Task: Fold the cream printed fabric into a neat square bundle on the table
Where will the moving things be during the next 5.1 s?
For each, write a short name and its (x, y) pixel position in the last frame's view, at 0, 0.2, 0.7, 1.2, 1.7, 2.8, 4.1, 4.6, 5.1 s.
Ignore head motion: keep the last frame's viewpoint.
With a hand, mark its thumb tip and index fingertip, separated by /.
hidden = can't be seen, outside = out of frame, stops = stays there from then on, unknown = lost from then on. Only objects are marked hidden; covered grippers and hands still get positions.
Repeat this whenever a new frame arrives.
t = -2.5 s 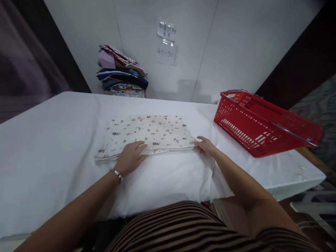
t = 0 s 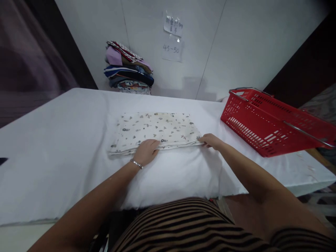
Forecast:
cream printed fabric: (156, 130) (160, 131) (159, 130) (159, 130) (160, 130) (160, 130) (164, 131) stops
left hand: (157, 149)/(160, 144) (158, 151)/(162, 147) (166, 148)/(168, 146) (167, 143)/(168, 142) (169, 151)/(170, 146) (170, 148)/(169, 143) (121, 154)/(126, 150) (127, 154)/(129, 148) (122, 150)/(126, 147)
right hand: (197, 141)/(202, 141) (201, 140)/(205, 141) (200, 141)/(198, 140) (198, 141)/(194, 139) (196, 148)/(192, 145) (197, 144)/(192, 142) (205, 142)/(201, 140) (204, 134)/(202, 133) (204, 129)/(203, 129)

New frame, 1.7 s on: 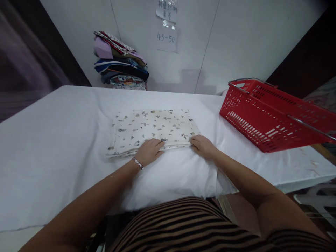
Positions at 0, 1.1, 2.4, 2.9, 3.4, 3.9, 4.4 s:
left hand: (164, 150)/(165, 145) (165, 147)/(164, 142) (112, 156)/(118, 151) (119, 156)/(121, 149) (113, 151)/(117, 148) (119, 121)/(118, 121) (130, 133)/(129, 129)
right hand: (193, 146)/(189, 143) (194, 142)/(189, 140) (202, 140)/(199, 137) (201, 131)/(199, 130) (201, 126)/(200, 125) (190, 115)/(190, 115) (193, 128)/(191, 126)

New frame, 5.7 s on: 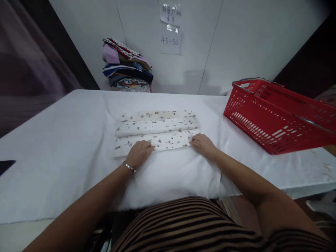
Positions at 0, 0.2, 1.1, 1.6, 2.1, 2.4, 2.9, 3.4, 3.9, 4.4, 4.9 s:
left hand: (152, 150)/(154, 150) (151, 147)/(153, 147) (153, 150)/(154, 149) (151, 145)/(152, 146) (149, 147)/(154, 147) (150, 148)/(157, 145) (157, 145)/(159, 142) (155, 146)/(157, 149) (154, 150)/(157, 149) (149, 145)/(154, 145) (149, 152)/(156, 150)
right hand: (192, 144)/(189, 145) (193, 140)/(189, 140) (193, 144)/(189, 145) (193, 139)/(190, 140) (194, 143)/(189, 142) (193, 140)/(190, 142) (192, 140)/(190, 141) (192, 144)/(189, 144) (193, 144)/(191, 144) (196, 138)/(189, 137) (195, 147)/(190, 147)

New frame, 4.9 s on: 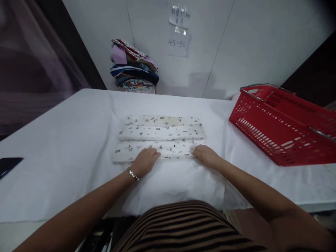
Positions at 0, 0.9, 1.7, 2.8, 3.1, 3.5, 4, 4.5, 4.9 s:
left hand: (153, 156)/(159, 154) (164, 159)/(167, 159) (165, 164)/(167, 162) (166, 164)/(169, 160) (166, 164)/(167, 163) (157, 163)/(160, 157) (128, 160)/(132, 160) (117, 162)/(124, 155) (119, 161)/(119, 165)
right hand: (199, 153)/(194, 153) (200, 159)/(193, 157) (169, 160)/(161, 150) (150, 158)/(142, 153) (146, 154)/(141, 150) (140, 157)/(137, 157) (144, 170)/(137, 162) (142, 163)/(135, 159) (139, 162)/(133, 160)

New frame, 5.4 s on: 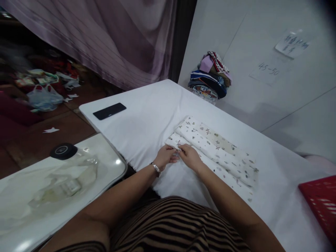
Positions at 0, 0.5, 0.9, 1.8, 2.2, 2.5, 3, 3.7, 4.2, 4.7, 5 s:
left hand: (179, 149)/(176, 149) (180, 147)/(177, 148) (178, 149)/(175, 149) (173, 150)/(173, 149) (171, 150)/(171, 148) (170, 150)/(171, 150) (173, 148)/(171, 150) (172, 148)/(169, 150) (170, 148)/(169, 149) (170, 149)/(166, 139) (172, 149)/(172, 142)
right hand: (179, 150)/(177, 148) (180, 147)/(178, 151) (181, 146)/(180, 151) (175, 150)/(175, 152) (176, 152)/(176, 155) (175, 152)/(175, 156) (176, 151)/(176, 156) (177, 155)/(174, 156) (189, 167)/(186, 165) (189, 167)/(186, 162) (191, 166)/(188, 165)

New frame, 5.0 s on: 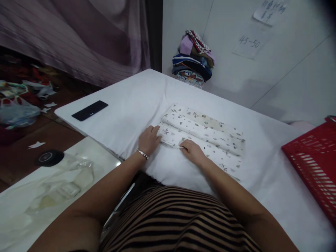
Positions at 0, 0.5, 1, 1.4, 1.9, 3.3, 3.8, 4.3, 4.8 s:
left hand: (161, 137)/(160, 130) (173, 144)/(174, 145) (172, 143)/(174, 145) (171, 145)/(174, 146) (174, 146)/(175, 145) (174, 145)/(172, 146) (174, 146)/(172, 147) (174, 146)/(174, 145) (172, 147)/(172, 147)

